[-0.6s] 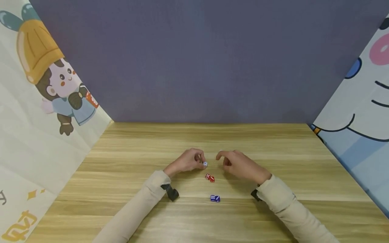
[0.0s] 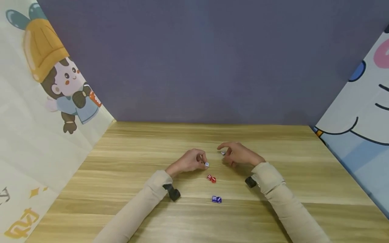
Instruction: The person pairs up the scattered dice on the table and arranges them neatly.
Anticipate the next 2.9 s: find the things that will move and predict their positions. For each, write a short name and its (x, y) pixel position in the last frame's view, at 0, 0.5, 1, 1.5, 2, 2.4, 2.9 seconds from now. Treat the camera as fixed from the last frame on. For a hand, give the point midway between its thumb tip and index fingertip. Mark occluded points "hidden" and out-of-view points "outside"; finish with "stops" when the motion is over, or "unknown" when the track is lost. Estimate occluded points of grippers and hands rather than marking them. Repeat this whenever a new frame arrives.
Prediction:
white die with blue pips: (222, 153) (224, 155) (224, 155) (224, 155) (224, 155) (224, 155) (214, 165)
right hand: (223, 154) (224, 157) (226, 158) (226, 158) (226, 158) (224, 158) (215, 167)

